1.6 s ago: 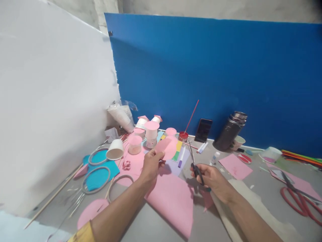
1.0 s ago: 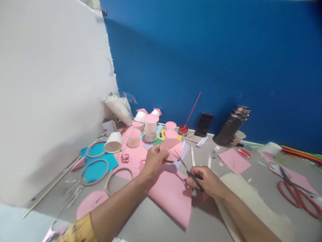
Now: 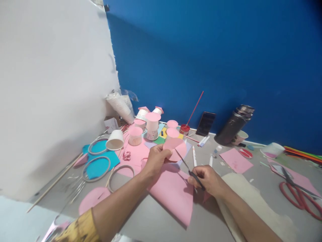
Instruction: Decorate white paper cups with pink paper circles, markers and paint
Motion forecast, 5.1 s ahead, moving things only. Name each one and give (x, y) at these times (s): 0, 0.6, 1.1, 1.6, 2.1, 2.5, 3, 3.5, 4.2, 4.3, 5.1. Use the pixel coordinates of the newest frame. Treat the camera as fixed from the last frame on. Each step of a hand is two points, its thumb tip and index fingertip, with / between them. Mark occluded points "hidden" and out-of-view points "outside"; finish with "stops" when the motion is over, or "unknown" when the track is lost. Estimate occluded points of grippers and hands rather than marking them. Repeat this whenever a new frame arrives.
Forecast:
pink paper circle: (175, 150) (175, 149) (175, 149) (175, 149) (175, 149) (169, 145) (179, 151) (184, 156) (188, 164) stops
black-handled scissors: (190, 172) (190, 172) (191, 173) (191, 172) (191, 173) (190, 173) (187, 176) (191, 175) (198, 182) stops
left hand: (173, 154)/(172, 153) (173, 154)/(173, 152) (174, 153)/(174, 150) (174, 154)/(175, 151) (173, 153)/(175, 150) (171, 148)/(171, 148) (177, 153)/(174, 151) (182, 161)/(178, 155) (184, 165)/(181, 162) (183, 160)/(180, 160) (190, 167)/(181, 166)
right hand: (184, 178)/(200, 184) (184, 181)/(198, 186) (184, 180)/(198, 186) (184, 181)/(197, 186) (185, 181)/(198, 186) (188, 178)/(200, 181) (189, 183)/(194, 186) (192, 187)/(195, 183) (192, 163)/(197, 172) (194, 162)/(199, 171) (194, 162)/(196, 165)

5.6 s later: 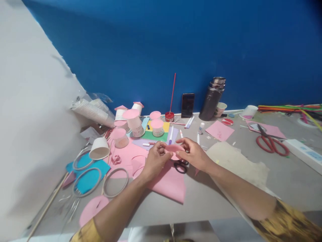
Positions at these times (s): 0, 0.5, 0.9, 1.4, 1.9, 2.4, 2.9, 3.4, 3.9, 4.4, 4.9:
pink paper circle: (174, 149) (178, 146) (174, 147) (170, 144) (173, 147) (172, 148) (161, 142) (161, 142) (161, 141) (163, 144) (168, 146)
small white glue bottle: (201, 128) (201, 128) (201, 128) (201, 128) (201, 128) (201, 128) (201, 128) (201, 128) (196, 128) (177, 148) (178, 151)
left hand: (173, 154)/(167, 150) (177, 155)/(174, 158) (173, 151)/(168, 158) (169, 148)/(166, 155) (169, 150)/(166, 154) (168, 152)/(169, 151) (160, 146)/(158, 142) (160, 145)/(159, 142) (159, 145)/(158, 142) (162, 147)/(161, 145) (170, 147)/(165, 154)
right hand: (177, 154)/(176, 144) (179, 148)/(179, 142) (178, 149)/(177, 141) (174, 152)/(175, 154) (175, 152)/(177, 156) (177, 152)/(176, 144) (198, 138)/(196, 140) (205, 125)/(210, 121) (192, 131)/(190, 129) (177, 150)/(175, 148) (176, 150)/(175, 150)

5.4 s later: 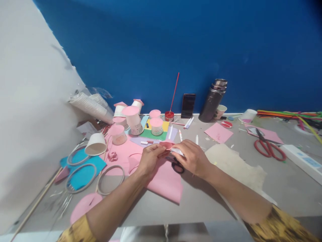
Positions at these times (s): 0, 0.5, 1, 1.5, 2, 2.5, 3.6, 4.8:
pink paper circle: (167, 145) (169, 146) (164, 142) (173, 145) (170, 148) (166, 147) (174, 148) (164, 140)
small white glue bottle: (176, 151) (179, 149) (183, 137) (184, 142) (181, 146) (188, 148) (190, 142) (174, 152)
left hand: (169, 147)/(166, 150) (168, 148)/(165, 151) (164, 144)/(160, 148) (171, 149)/(167, 154) (173, 152)/(175, 148) (168, 151)/(163, 154) (171, 146)/(172, 150) (161, 142)/(158, 145)
right hand: (173, 152)/(173, 150) (175, 150)/(175, 149) (182, 140)/(182, 136) (170, 149)/(177, 152) (170, 154)/(176, 155) (180, 149)/(175, 141) (179, 148)/(183, 149) (173, 153)/(172, 149)

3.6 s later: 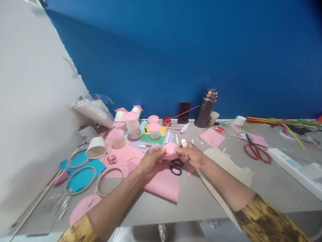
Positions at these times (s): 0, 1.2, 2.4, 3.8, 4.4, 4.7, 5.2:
pink paper circle: (171, 151) (161, 144) (161, 142) (168, 146) (166, 143) (166, 146) (166, 146)
small white glue bottle: (184, 144) (171, 153) (169, 155) (179, 141) (180, 144) (200, 131) (199, 133)
left hand: (168, 148)/(169, 152) (159, 145)/(156, 148) (165, 147)/(160, 152) (165, 144)/(170, 148) (163, 145)/(161, 146) (160, 146)/(157, 143) (165, 147)/(158, 142)
right hand: (175, 150)/(179, 151) (169, 155)/(169, 152) (169, 157)/(168, 156) (175, 146)/(180, 150) (174, 146)/(178, 150) (196, 131)/(196, 129) (195, 135)/(196, 135)

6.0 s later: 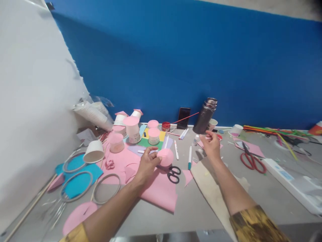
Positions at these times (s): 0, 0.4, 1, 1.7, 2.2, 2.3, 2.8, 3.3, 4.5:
pink paper circle: (166, 157) (169, 159) (169, 161) (179, 147) stops
white paper cup: (95, 151) (95, 151) (95, 151) (95, 151) (87, 145) (85, 144) (167, 163) (176, 150) (156, 148)
white paper cup: (94, 157) (94, 157) (94, 157) (94, 157) (79, 150) (76, 149) (154, 164) (87, 141) (102, 141)
left hand: (163, 158)/(156, 149) (168, 160)/(161, 150) (171, 161)/(173, 162) (159, 169)/(163, 171) unknown
right hand: (200, 135)/(205, 132) (177, 154)/(176, 157) (175, 161)/(177, 163) (185, 148)/(186, 151) (185, 149)/(184, 151) (185, 148)/(184, 150) (176, 169)/(168, 150) (183, 151)/(179, 144) (199, 135)/(198, 138)

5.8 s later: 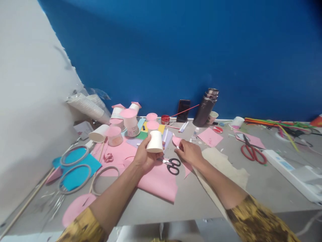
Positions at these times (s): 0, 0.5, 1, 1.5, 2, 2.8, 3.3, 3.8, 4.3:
white paper cup: (155, 142) (156, 142) (151, 140) (148, 137) (156, 143) (159, 146) stops
white marker with purple end: (166, 138) (166, 138) (166, 138) (159, 136) (186, 133) (174, 139) stops
left hand: (152, 136)/(159, 136) (152, 136)/(160, 135) (147, 134)/(153, 133) (143, 132)/(150, 131) (150, 137)/(157, 137) (155, 138)/(164, 139) stops
right hand: (177, 149)/(180, 149) (179, 139)/(179, 139) (175, 145)/(176, 146) (163, 141)/(164, 143) (190, 128)/(189, 131) (178, 143)/(178, 146) (178, 143)/(178, 145) stops

